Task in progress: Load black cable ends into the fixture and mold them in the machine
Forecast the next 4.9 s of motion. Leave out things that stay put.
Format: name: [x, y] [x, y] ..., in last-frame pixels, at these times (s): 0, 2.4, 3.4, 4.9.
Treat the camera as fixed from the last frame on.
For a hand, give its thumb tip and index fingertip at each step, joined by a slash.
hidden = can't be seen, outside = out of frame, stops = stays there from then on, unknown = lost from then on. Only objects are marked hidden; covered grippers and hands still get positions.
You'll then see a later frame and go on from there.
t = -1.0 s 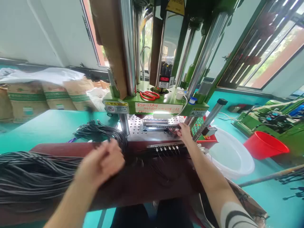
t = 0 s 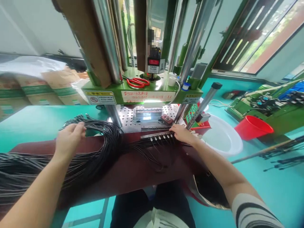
metal fixture bar: [157, 135] [157, 114] [157, 113] [149, 114]
bunch of black cables: [158, 152] [153, 131] [156, 128] [155, 130]
left hand: [91, 126]/[92, 133] [155, 111]/[155, 112] [149, 118]/[147, 114] [145, 115]/[144, 114]
right hand: [176, 132]/[170, 131] [168, 117]/[164, 114] [166, 116]/[164, 110] [156, 113]/[155, 113]

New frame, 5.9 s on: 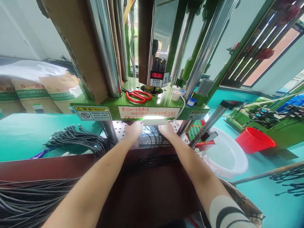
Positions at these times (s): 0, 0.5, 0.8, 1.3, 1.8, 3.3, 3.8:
left hand: [144, 123]/[144, 123] [142, 126]/[143, 125] [148, 125]/[147, 124] [147, 127]/[149, 126] [148, 126]/[150, 125] [145, 129]/[145, 123] [146, 128]/[144, 123]
right hand: [160, 124]/[158, 124] [156, 123]/[154, 122] [155, 124]/[153, 124] [151, 125]/[150, 126] [152, 124]/[151, 124] [146, 128]/[146, 126] [151, 124]/[150, 124]

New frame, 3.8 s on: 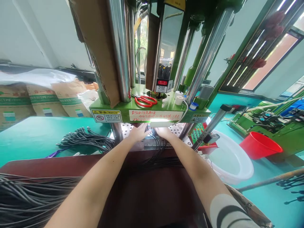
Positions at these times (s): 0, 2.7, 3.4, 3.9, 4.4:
bunch of black cables: [159, 144] [165, 151] stops
right hand: [155, 126]/[154, 127] [204, 204]/[202, 197] [204, 204]/[203, 195] [204, 204]/[203, 197] [211, 210]/[203, 197]

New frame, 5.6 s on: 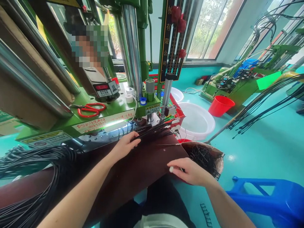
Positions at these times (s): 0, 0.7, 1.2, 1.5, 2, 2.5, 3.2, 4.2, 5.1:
metal fixture bar: hidden hidden hidden hidden hidden [139, 132] [150, 138] [151, 138] [146, 143]
bunch of black cables: [143, 135] [138, 165] [137, 181] [141, 175] [140, 174] [128, 167] [145, 165] [137, 164] [140, 169]
left hand: [140, 140]/[139, 140] [126, 182]/[123, 194] [136, 210]/[143, 188] [146, 165]/[148, 173] [147, 160]/[147, 167] [136, 152]/[135, 158] [157, 152]/[154, 158] [145, 147]/[146, 151] [144, 149]/[143, 153]
right hand: [173, 171]/[167, 168] [157, 155]/[148, 141] [131, 175]/[124, 178] [138, 146]/[130, 140] [133, 161]/[121, 150] [149, 133]/[145, 132] [160, 147]/[155, 143] [160, 148]/[156, 143] [156, 152]/[152, 147]

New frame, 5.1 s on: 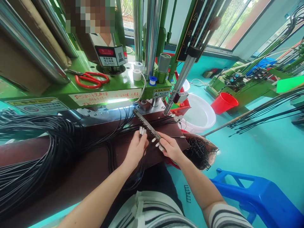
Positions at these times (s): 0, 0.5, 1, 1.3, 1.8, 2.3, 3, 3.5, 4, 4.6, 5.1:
metal fixture bar: [149, 128] [149, 127] [148, 129] [150, 127] [146, 128] [145, 130] [146, 129] [147, 129] [145, 131] [144, 134] [144, 144]
bunch of black cables: [142, 152] [141, 155] [140, 158] [137, 159] [138, 159] [137, 160] [137, 160] [136, 160] [136, 160] [136, 163] [142, 169]
left hand: [148, 134]/[146, 137] [153, 136]/[146, 140] [150, 137]/[145, 141] [134, 128]/[136, 132] [144, 131]/[139, 137] [144, 132]/[139, 137] [140, 132]/[139, 139] [129, 128]/[134, 133] [135, 131]/[130, 142] [134, 133]/[128, 145] [114, 145]/[115, 149]
right hand: [160, 138]/[155, 133] [160, 138]/[155, 133] [158, 141]/[154, 133] [160, 138]/[156, 132] [159, 139]/[154, 134] [157, 143]/[153, 134] [159, 141]/[154, 134] [159, 140]/[154, 134] [158, 141]/[153, 135] [158, 144]/[152, 137] [163, 147]/[155, 142]

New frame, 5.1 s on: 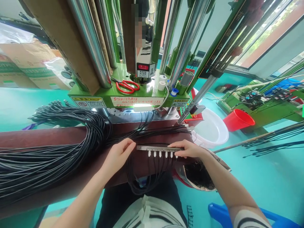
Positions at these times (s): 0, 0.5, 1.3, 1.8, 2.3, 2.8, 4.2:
metal fixture bar: [158, 149] [156, 140] stops
metal fixture bar: hidden hidden hidden hidden hidden [143, 108] [139, 100]
bunch of black cables: [145, 123] [145, 123] [145, 123] [145, 123] [145, 123] [145, 123] [143, 114]
bunch of black cables: [156, 172] [156, 161] stops
left hand: [135, 144]/[134, 148] [133, 131]/[132, 134] [136, 126]/[135, 129] stops
right hand: [176, 154]/[168, 148] [172, 138]/[165, 137] [164, 126]/[159, 124] [164, 126]/[159, 124] [164, 126]/[159, 124] [164, 126]/[159, 124] [144, 101]/[145, 101]

